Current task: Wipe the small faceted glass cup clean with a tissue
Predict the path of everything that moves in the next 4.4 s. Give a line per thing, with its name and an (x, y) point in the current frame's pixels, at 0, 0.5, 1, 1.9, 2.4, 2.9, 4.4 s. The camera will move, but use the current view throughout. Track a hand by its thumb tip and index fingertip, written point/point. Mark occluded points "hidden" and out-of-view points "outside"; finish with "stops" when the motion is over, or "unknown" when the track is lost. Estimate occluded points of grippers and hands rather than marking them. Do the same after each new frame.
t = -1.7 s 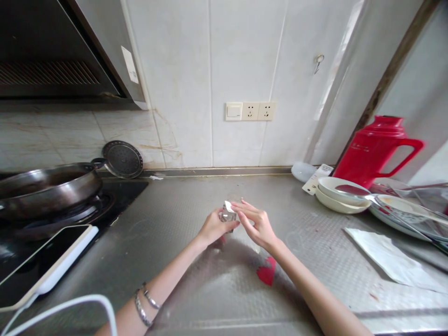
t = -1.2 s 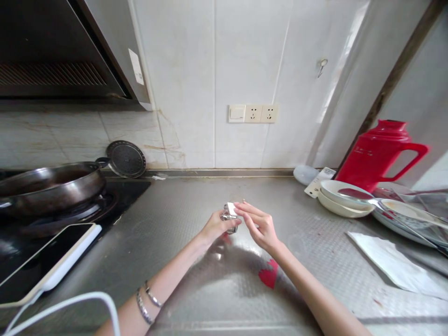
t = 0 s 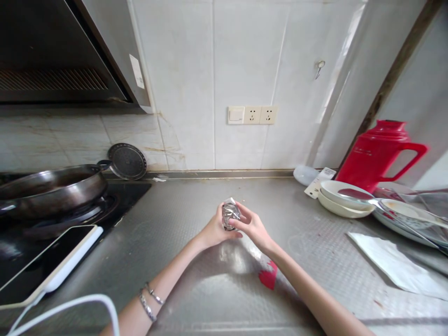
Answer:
small folded white tissue: (232, 201) (228, 205) (230, 209) (232, 204) (230, 201) (225, 208) (226, 208)
left hand: (243, 236)/(232, 201) (239, 229)/(232, 208) (240, 236)/(234, 209) (242, 229)/(233, 208) (238, 222)/(228, 209) (240, 230)/(232, 210) (238, 218)/(235, 217)
right hand: (230, 220)/(231, 200) (232, 223)/(227, 207) (238, 218)/(229, 211) (239, 216)/(232, 204) (236, 222)/(230, 203) (235, 224)/(225, 207) (237, 223)/(226, 209)

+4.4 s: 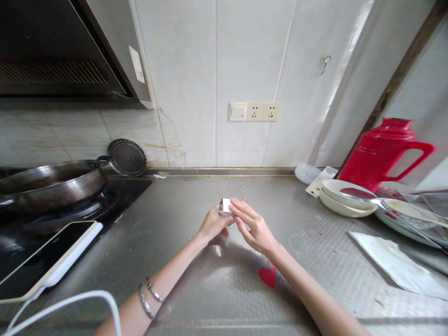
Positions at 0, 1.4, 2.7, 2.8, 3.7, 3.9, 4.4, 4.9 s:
small faceted glass cup: (225, 210) (233, 210) (228, 212) (228, 211) (233, 218) (233, 219) (228, 214) (225, 210)
small folded white tissue: (227, 205) (235, 195) (231, 198) (231, 199) (231, 204) (225, 208) stops
left hand: (239, 215)/(236, 215) (241, 225)/(231, 197) (241, 224)/(230, 202) (240, 222)/(229, 201) (244, 233)/(235, 208) (245, 229)/(239, 207) unknown
right hand: (238, 220)/(228, 206) (232, 224)/(236, 196) (239, 213)/(232, 200) (239, 214)/(232, 202) (241, 213)/(232, 207) (236, 220)/(227, 208) stops

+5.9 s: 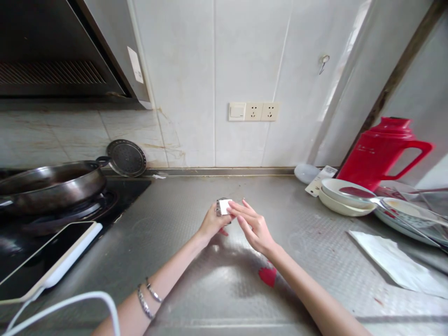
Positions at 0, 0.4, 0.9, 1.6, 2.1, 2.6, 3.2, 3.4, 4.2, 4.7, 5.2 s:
small faceted glass cup: (223, 210) (229, 212) (229, 210) (230, 214) (228, 218) (229, 221) (230, 219) (231, 216) (228, 216) (229, 220) hidden
small folded white tissue: (225, 207) (230, 200) (234, 202) (234, 202) (225, 207) (225, 214) (227, 208) (232, 204) (227, 209) (226, 213) (224, 215)
left hand: (236, 214)/(229, 204) (243, 221)/(235, 209) (243, 218)/(238, 209) (241, 232)/(230, 202) (240, 230)/(232, 206) (241, 233)/(239, 209) (238, 232)/(232, 204) (238, 233)/(231, 203) (240, 229)/(229, 203) (239, 231)/(236, 207) unknown
right hand: (238, 217)/(226, 209) (241, 210)/(232, 202) (228, 230)/(231, 202) (230, 218)/(229, 204) (232, 222)/(225, 206) (233, 222)/(223, 212) (237, 214)/(228, 208) (240, 209)/(232, 204) (238, 216)/(228, 208) (236, 218)/(225, 212) (237, 220)/(224, 214)

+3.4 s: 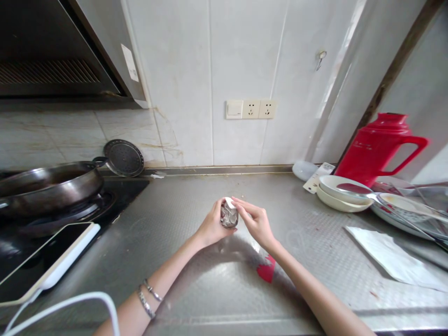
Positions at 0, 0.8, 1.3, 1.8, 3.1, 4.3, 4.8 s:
small faceted glass cup: (229, 215) (226, 215) (227, 219) hidden (223, 207) (224, 209) (228, 211)
small folded white tissue: (230, 203) (225, 207) (223, 211) (222, 213) (228, 201) (227, 209) (231, 199)
right hand: (237, 207)/(229, 203) (235, 215)/(225, 207) (234, 217)/(223, 210) (235, 218)/(221, 213) (238, 212)/(228, 202) (240, 216)/(227, 209) (240, 205)/(230, 200)

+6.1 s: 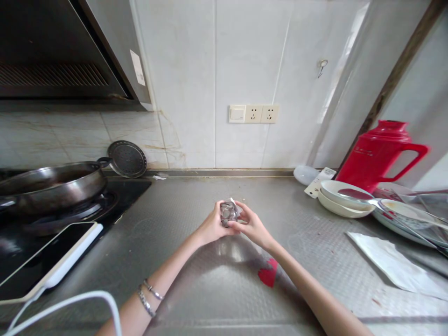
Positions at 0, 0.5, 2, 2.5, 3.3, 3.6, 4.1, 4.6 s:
right hand: (229, 224)/(231, 202) (230, 228)/(230, 202) (240, 217)/(230, 206) (237, 218)/(232, 200) (236, 224)/(229, 204) (238, 220)/(229, 203) (238, 221)/(230, 203) (238, 224)/(228, 207)

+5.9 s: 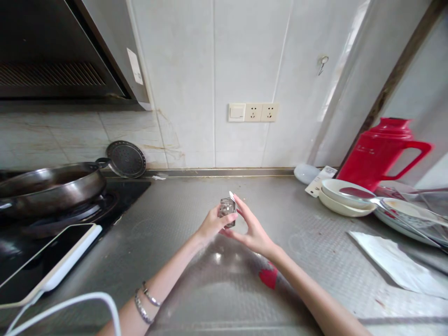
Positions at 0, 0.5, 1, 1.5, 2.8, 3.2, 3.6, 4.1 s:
small faceted glass cup: (227, 211) (230, 213) (229, 214) (228, 218) (230, 217) (231, 219) (230, 223) (230, 223)
small folded white tissue: (232, 196) (234, 200) (232, 200) (227, 207) (234, 204) (233, 206) (227, 216) (226, 216)
left hand: (238, 214)/(235, 210) (239, 242)/(223, 192) (238, 231)/(229, 201) (237, 232)/(233, 205) (238, 235)/(231, 203) (241, 235)/(235, 204) (242, 234)/(237, 208) (243, 235)/(238, 209)
right hand: (228, 231)/(234, 197) (229, 225)/(232, 198) (230, 219)/(229, 199) (235, 224)/(227, 207) (241, 215)/(233, 205) (241, 217)/(232, 204) (237, 225)/(226, 213) (237, 225)/(225, 214)

